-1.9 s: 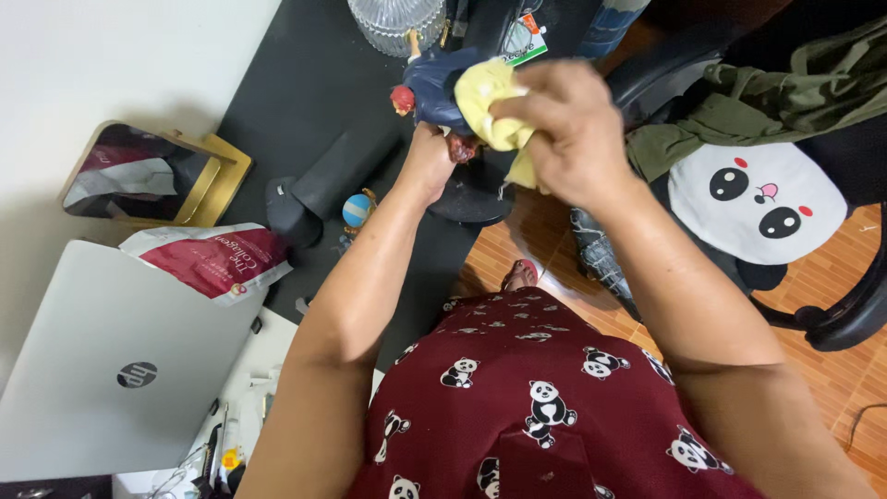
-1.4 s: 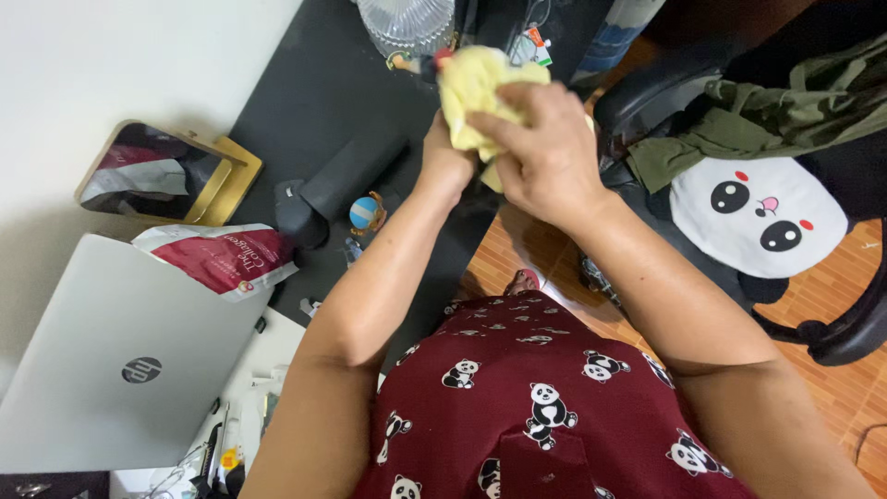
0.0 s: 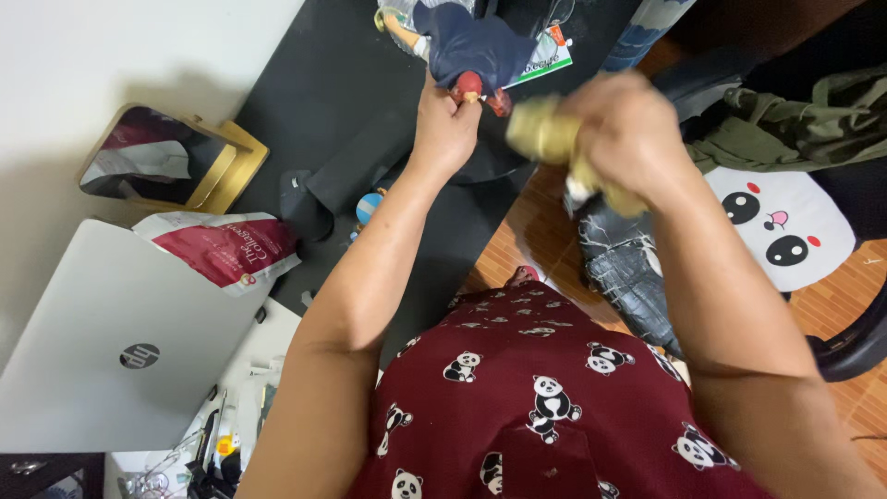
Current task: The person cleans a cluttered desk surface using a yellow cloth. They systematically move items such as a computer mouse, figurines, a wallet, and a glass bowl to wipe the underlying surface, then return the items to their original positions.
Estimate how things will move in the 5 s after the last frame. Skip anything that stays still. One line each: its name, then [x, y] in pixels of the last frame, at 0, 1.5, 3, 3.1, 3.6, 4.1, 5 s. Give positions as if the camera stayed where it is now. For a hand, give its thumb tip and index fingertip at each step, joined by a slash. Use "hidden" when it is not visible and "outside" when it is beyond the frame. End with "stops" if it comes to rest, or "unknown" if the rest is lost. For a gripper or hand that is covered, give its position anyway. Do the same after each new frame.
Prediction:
yellow cloth: [554, 139] [529, 153] [486, 149] [521, 143] [492, 159] [502, 145] [485, 159]
red-haired figurine with navy cape: [468, 53] [476, 81] [477, 81] [475, 82] [470, 67] [470, 59] [241, 68]
round black figurine base: [485, 155] [470, 175] [470, 175] [473, 169] [471, 168] [468, 167] [314, 104]
left hand: [474, 96]/[470, 67] [487, 117]/[465, 98] [479, 118]/[465, 110] [476, 119]/[462, 113] [482, 112]/[465, 109] [492, 115]/[468, 102] [293, 76]/[246, 67]
right hand: [581, 133]/[554, 122] [483, 172]/[474, 147] [495, 180]/[477, 155] [513, 177]/[506, 158] [464, 208]/[441, 180] [527, 157]/[506, 133] [508, 157]/[487, 145]

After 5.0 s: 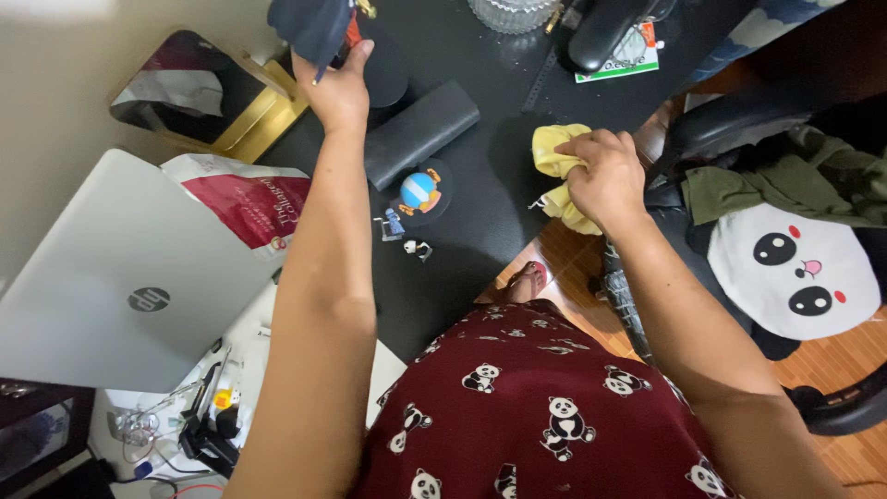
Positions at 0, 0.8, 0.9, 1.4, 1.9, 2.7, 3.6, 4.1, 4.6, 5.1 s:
yellow cloth: [563, 169] [549, 167] [549, 164] [549, 165] [524, 158] [521, 154] [501, 153] stops
red-haired figurine with navy cape: [319, 25] [328, 31] [332, 29] [292, 34] [283, 44] [283, 43] outside outside outside outside
round black figurine base: [384, 76] [372, 76] [365, 77] [338, 72] [327, 80] [293, 69] stops
left hand: [370, 42]/[324, 24] [372, 52]/[353, 50] [373, 52]/[354, 49] [336, 35]/[314, 31] [326, 57]/[300, 54] [319, 41]/[295, 40] [356, 11]/[323, 3] [344, 15]/outside [371, 64]/[368, 50] [391, 73]/[390, 49]
right hand: [581, 169]/[560, 152] [571, 168]/[548, 150] [572, 169]/[549, 150] [570, 167]/[547, 148] [552, 167]/[525, 145] [546, 166]/[521, 143] [356, 10]/outside outside outside outside

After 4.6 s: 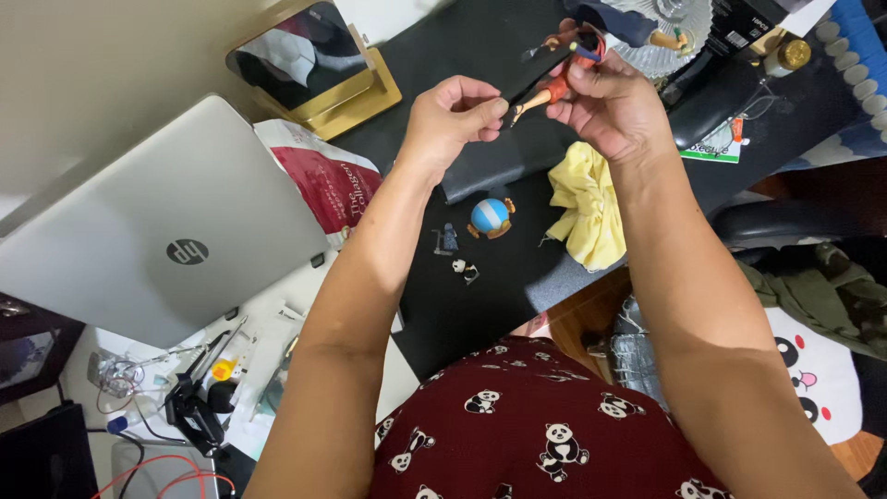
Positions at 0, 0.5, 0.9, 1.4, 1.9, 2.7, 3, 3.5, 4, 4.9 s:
red-haired figurine with navy cape: [610, 35] [651, 32] [693, 91] [650, 73] [532, 40] [473, 47] [481, 48] [465, 51] [467, 52] [470, 27]
round black figurine base: [450, 69] [450, 69] [450, 69] [450, 69] [449, 105] [464, 107] [470, 109] [483, 97] stops
left hand: [499, 104]/[497, 91] [513, 118]/[518, 96] [561, 182]/[558, 182] [440, 115]/[445, 99] [425, 129]/[405, 88] [427, 124]/[395, 83] [425, 132]/[424, 94] [441, 108]/[434, 94] [430, 105]/[434, 100] [433, 127]/[429, 98]
right hand: [574, 65]/[567, 30] [618, 71]/[611, 37] [663, 126]/[662, 107] [611, 102]/[610, 83] [508, 75]/[506, 55] [468, 76]/[461, 51] [479, 67]/[467, 50] [465, 81]/[457, 58] [458, 88]/[456, 63] [576, 173]/[578, 134]

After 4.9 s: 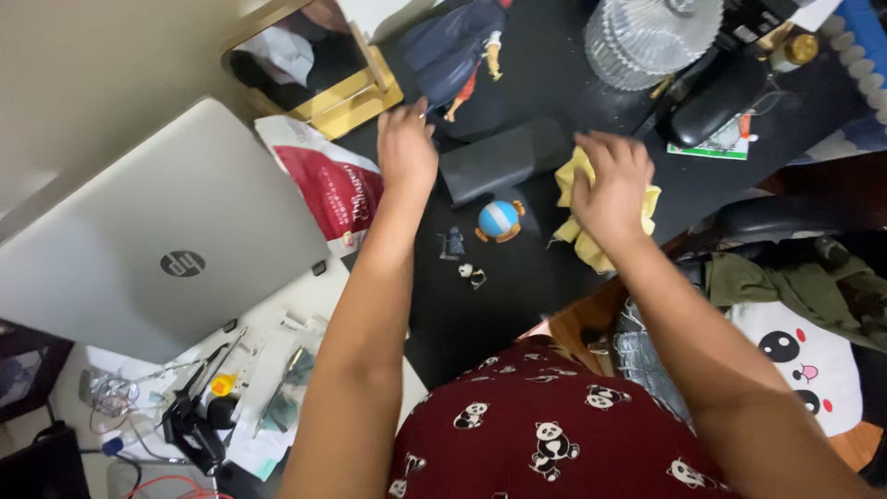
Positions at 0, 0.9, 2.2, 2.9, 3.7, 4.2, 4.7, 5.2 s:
yellow cloth: [589, 208] outside [558, 82] [580, 95] [680, 190] [686, 214] [622, 228] [628, 225]
dark gray rectangular case: [503, 159] [503, 159] [503, 159] [518, 149] [513, 164] [525, 179] [501, 175] [501, 175]
left hand: [429, 132]/[424, 104] [539, 130]/[550, 99] [521, 208]/[540, 179] [570, 197]/[598, 159] [570, 200]/[578, 177] [592, 186]/[584, 171] [746, 129]/[775, 86] [756, 134]/[785, 79]
right hand: [574, 174]/[575, 135] [518, 25]/outside [571, 96]/[550, 69] [591, 124]/[574, 91] [690, 204]/[698, 172] [699, 227]/[705, 204] [685, 220]/[682, 202] [789, 103]/[778, 118]

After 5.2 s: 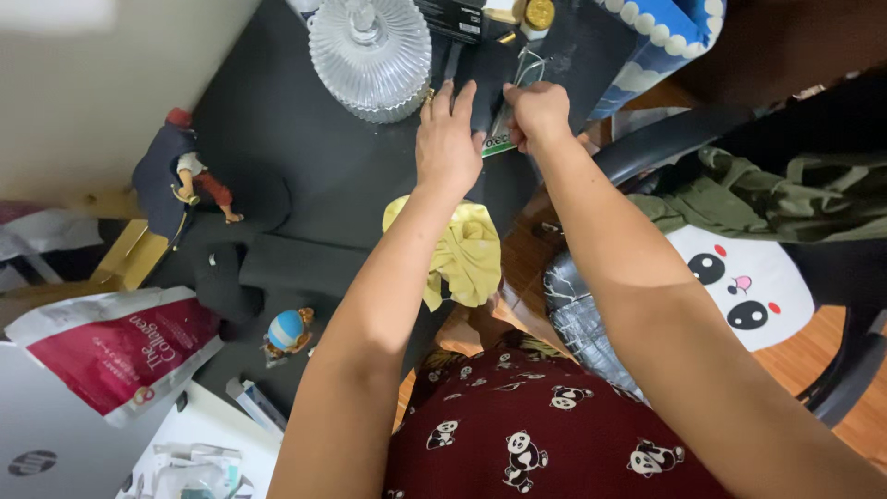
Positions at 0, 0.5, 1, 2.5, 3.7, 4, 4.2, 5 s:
yellow cloth: [457, 249] [457, 249] [457, 249] [378, 231] [256, 394] [256, 401] [259, 392] [323, 211]
clear-framed eyeglasses: [521, 80] [517, 62] [419, 134] [294, 231] outside [177, 481] hidden hidden
left hand: [480, 137]/[468, 79] [465, 123]/[454, 82] [444, 185]/[417, 147] [330, 274]/[278, 237] outside outside/[158, 498] outside/[162, 496] [123, 410]/[125, 391]
right hand: [507, 83]/[509, 100] [519, 74]/[517, 82] [437, 140]/[430, 145] [307, 268]/[297, 245] [165, 458]/[167, 445] [169, 462]/[173, 450] [179, 446]/[180, 432] [293, 223]/[299, 210]

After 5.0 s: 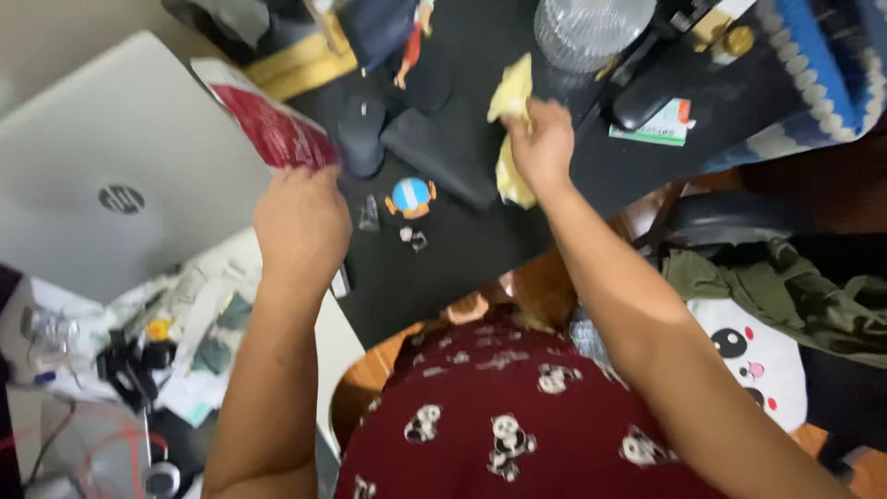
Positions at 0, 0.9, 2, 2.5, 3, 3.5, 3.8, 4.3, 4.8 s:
yellow cloth: [513, 128] [688, 168] [714, 92] [564, 189] [557, 179] [542, 227] [547, 212] stops
glossy black glasses case: [649, 94] [647, 90] [617, 123] [516, 87] [478, 94] [473, 102] stops
Oxecure sachet: [658, 125] [658, 125] [658, 125] [658, 125] [658, 125] [658, 125] [658, 125] [644, 147] [616, 157]
black strap watch: hidden [614, 80] [614, 80] [614, 80] [614, 80] [614, 80] [614, 80] [622, 86] [603, 108]
left hand: [335, 187]/[340, 172] [649, 123]/[649, 47] [617, 167]/[597, 103] [527, 120]/[493, 68] [470, 130]/[459, 65] [596, 122]/[611, 104] [593, 110]/[595, 89] [602, 124]/[604, 91] [607, 144]/[600, 131]
right hand: [506, 118]/[517, 109] [704, 176]/[709, 161] [733, 84]/[722, 75] [566, 179]/[559, 172] [543, 204]/[545, 196] [533, 192]/[533, 179] [624, 160]/[615, 157] [681, 141]/[697, 143] [662, 119]/[683, 107]

